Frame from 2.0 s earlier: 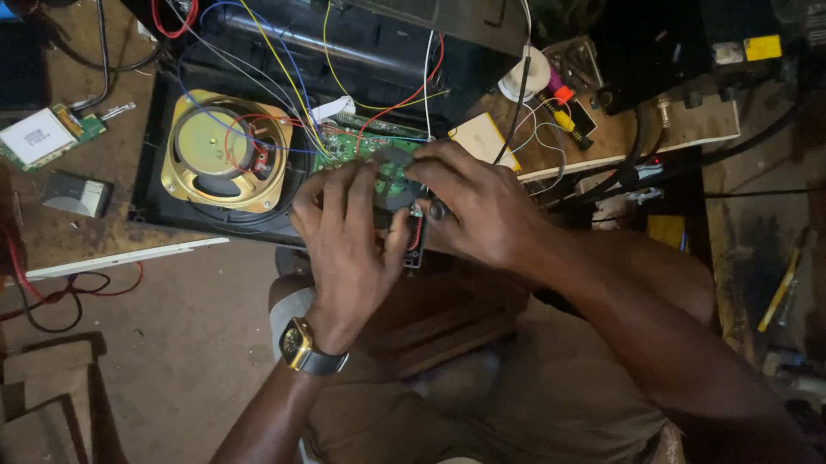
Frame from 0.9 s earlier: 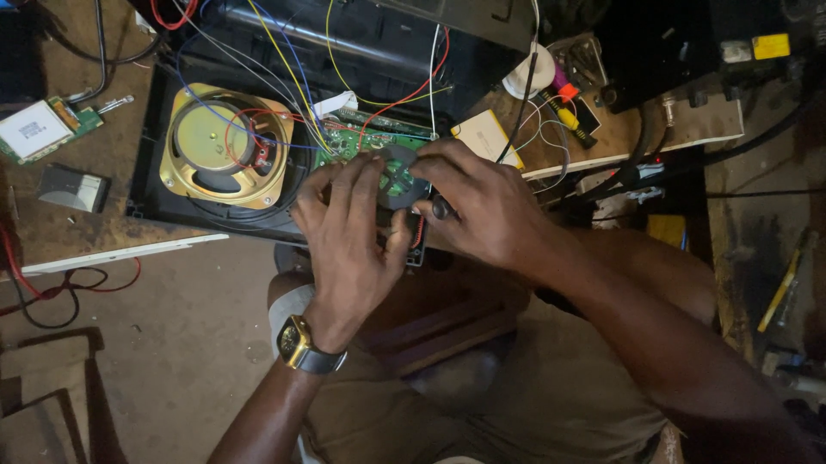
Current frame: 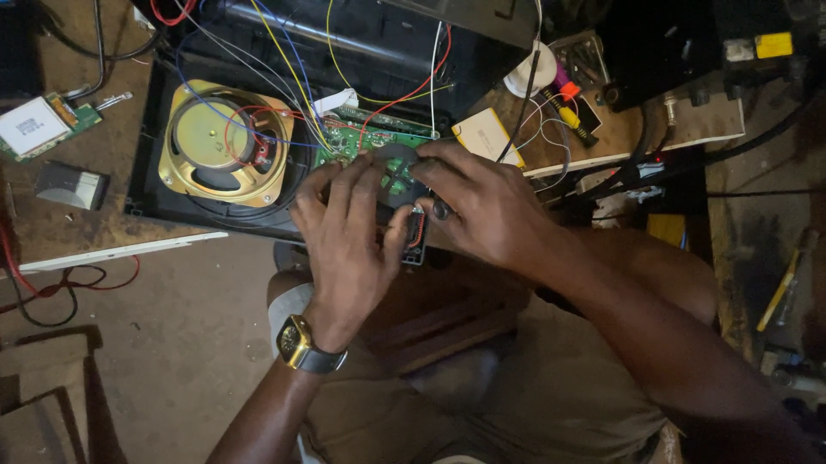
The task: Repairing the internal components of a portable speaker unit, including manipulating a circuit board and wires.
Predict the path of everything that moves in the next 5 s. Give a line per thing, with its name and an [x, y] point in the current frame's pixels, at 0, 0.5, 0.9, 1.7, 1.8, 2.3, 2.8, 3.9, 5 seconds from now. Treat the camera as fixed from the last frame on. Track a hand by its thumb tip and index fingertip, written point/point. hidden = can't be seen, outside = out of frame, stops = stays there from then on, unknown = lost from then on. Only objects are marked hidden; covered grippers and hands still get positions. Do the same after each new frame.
green-handled screwdriver: [440, 209] [438, 209] [438, 208] [439, 212] [437, 211] [438, 207] [438, 208] [450, 217] [482, 213]
left hand: [407, 206]/[383, 164] [405, 207]/[384, 195] [405, 207]/[387, 195] [406, 209]/[367, 158] [407, 207]/[372, 157] [405, 204]/[373, 155] [404, 199]/[369, 153] [88, 269]/[86, 256] [342, 289]/[354, 292]
right hand: [422, 201]/[414, 173] [423, 203]/[415, 172] [424, 202]/[414, 170] [412, 212]/[410, 170] [411, 210]/[410, 169] [416, 202]/[405, 155] [418, 196]/[401, 153] [463, 232]/[443, 190] [504, 206]/[514, 179]

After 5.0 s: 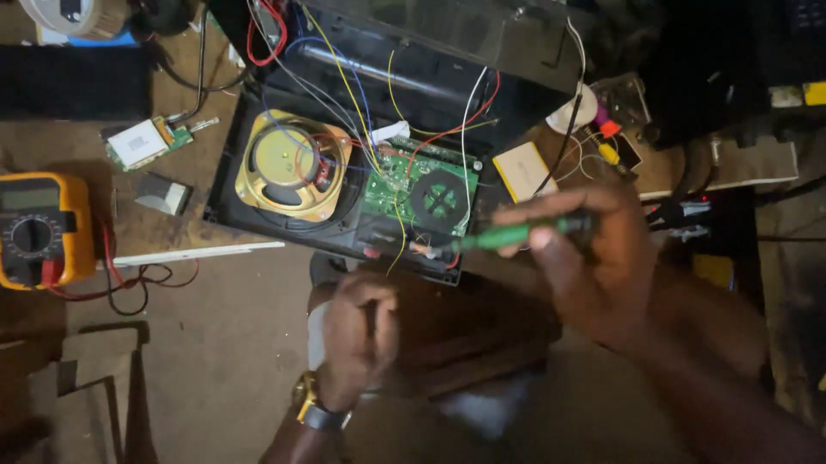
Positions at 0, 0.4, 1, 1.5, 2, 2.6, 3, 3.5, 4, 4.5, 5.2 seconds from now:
green-handled screwdriver: [514, 236] [477, 292] [476, 296] [467, 301] [527, 209] [504, 198] [483, 182] [448, 189] [457, 182] [454, 181] [439, 187]
left hand: [376, 301]/[386, 304] [391, 302]/[405, 299] [396, 301]/[404, 298] [401, 300]/[410, 298] [402, 300]/[399, 271] [403, 301]/[400, 273] [412, 295]/[417, 273] [437, 264]/[433, 231] [440, 252]/[439, 217] [447, 259]/[444, 218] [442, 248]/[425, 204]
right hand: [536, 230]/[545, 206] [488, 306]/[501, 274] [484, 311]/[494, 283] [488, 319]/[475, 300] [526, 215]/[531, 193] [503, 204]/[498, 179] [481, 189]/[481, 174] [461, 191]/[458, 180] [448, 188]/[449, 161] [439, 185]/[462, 165] [437, 190]/[456, 181]

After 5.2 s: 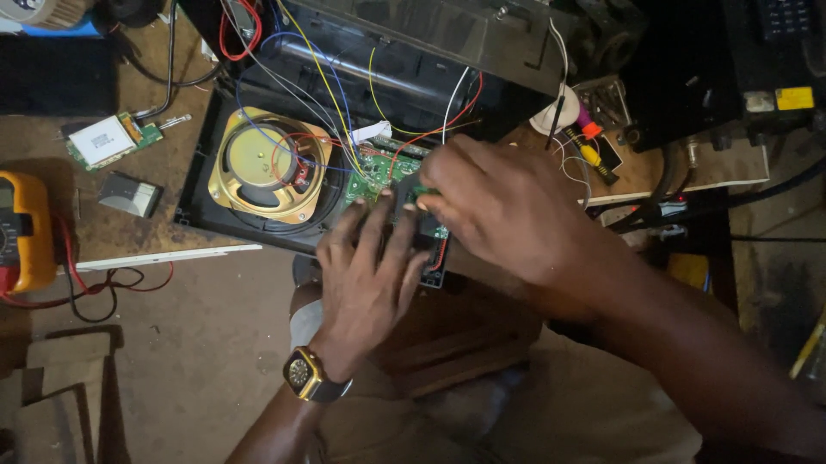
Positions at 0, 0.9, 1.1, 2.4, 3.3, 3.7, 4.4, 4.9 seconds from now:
green-handled screwdriver: [425, 192] [426, 191] [428, 190] hidden [431, 191] [434, 191] [446, 190] [439, 189]
left hand: [428, 253]/[411, 209] [441, 230]/[393, 186] stops
right hand: [422, 196]/[441, 186] [427, 193]/[436, 181] [426, 198]/[437, 172] [456, 219]/[426, 200] [437, 204]/[433, 183] [430, 199]/[438, 181] [436, 203]/[436, 172] [434, 199]/[433, 179]

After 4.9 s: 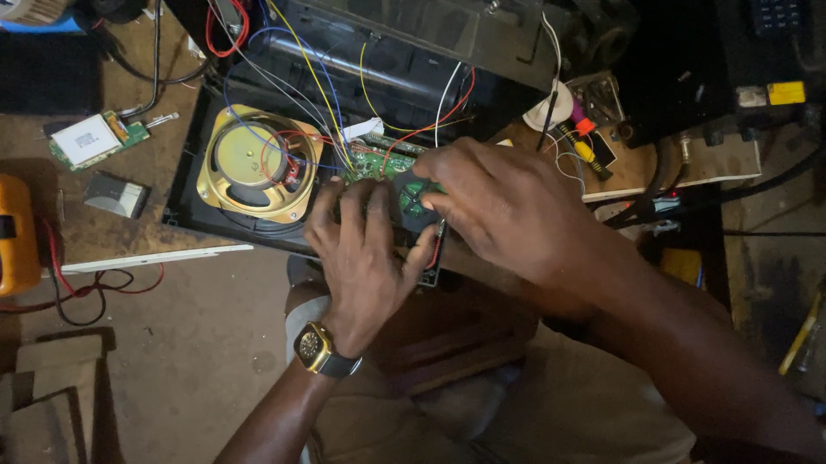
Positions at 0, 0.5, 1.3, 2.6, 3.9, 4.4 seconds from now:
green-handled screwdriver: [432, 188] [452, 184] [460, 216] [463, 288] [115, 169] [156, 169]
left hand: [435, 228]/[385, 187] [440, 230]/[385, 185] [434, 229]/[387, 183] [461, 311]/[444, 267] [109, 194]/[106, 156] [116, 191]/[119, 147]
right hand: [428, 198]/[426, 178] [434, 199]/[435, 165] [483, 215]/[452, 208] [469, 270]/[458, 242] [401, 297]/[385, 279] [407, 288]/[385, 278]

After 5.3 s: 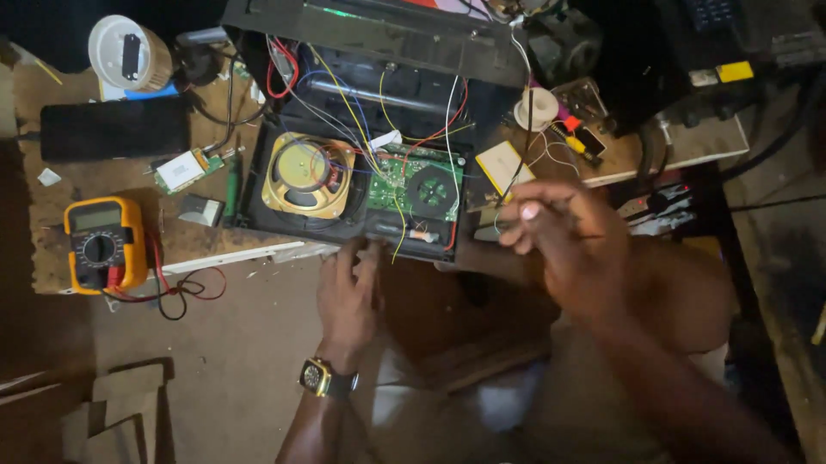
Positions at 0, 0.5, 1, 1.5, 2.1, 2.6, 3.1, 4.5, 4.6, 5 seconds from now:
speaker unit front panel with speaker and circuit board: [356, 192] [356, 187] [350, 190] [352, 194] [350, 195] [349, 194] [349, 189] [336, 173] [336, 167] [342, 151]
left hand: [371, 272]/[379, 240] [373, 264]/[371, 239] [370, 256]/[366, 236] [374, 257]/[365, 240] [372, 253]/[367, 235] [375, 251]/[367, 234] [378, 246]/[366, 227] [384, 203]/[380, 181] [388, 192]/[385, 168] [382, 158]/[394, 135]
right hand: [528, 207]/[518, 193] [465, 221]/[458, 218] [446, 226]/[441, 212] [473, 193]/[449, 195] [463, 196]/[440, 201] [465, 211]/[444, 216] [466, 194]/[442, 194] [435, 202]/[436, 197] [435, 185]/[436, 190] [438, 179]/[434, 175]

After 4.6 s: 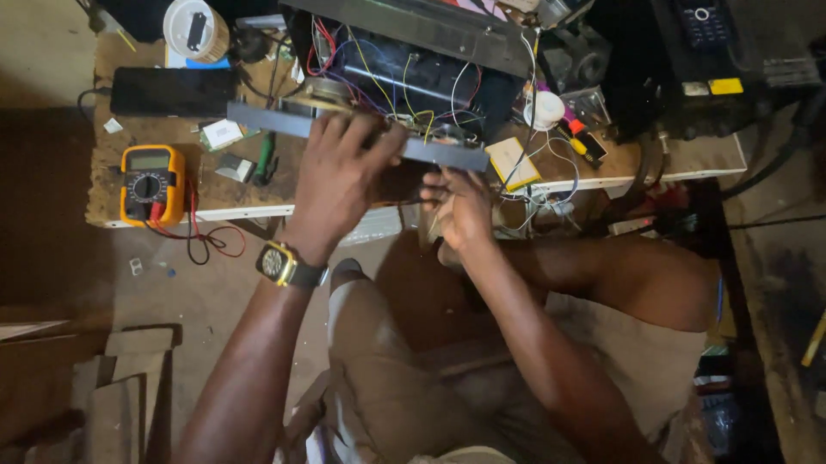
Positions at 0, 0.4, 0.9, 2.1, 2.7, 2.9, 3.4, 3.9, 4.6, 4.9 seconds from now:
speaker unit front panel with speaker and circuit board: [359, 137] [365, 124] [366, 122] [366, 126] [365, 125] [364, 126] [365, 122] stops
left hand: [401, 156]/[401, 135] [399, 125]/[411, 106] [369, 125]/[407, 93] [371, 129]/[408, 101] [374, 126]/[408, 98] [370, 128]/[408, 98] [374, 120]/[409, 95] [368, 129]/[410, 95] [370, 127]/[408, 94] [377, 121]/[409, 92]
right hand: [445, 169]/[445, 174] [448, 164]/[445, 160] [454, 157]/[447, 153] [452, 156]/[440, 162] [450, 157]/[447, 156] [453, 154]/[447, 154] [441, 156]/[444, 160] [451, 156]/[441, 165] [449, 154]/[445, 158] [455, 158]/[446, 153]

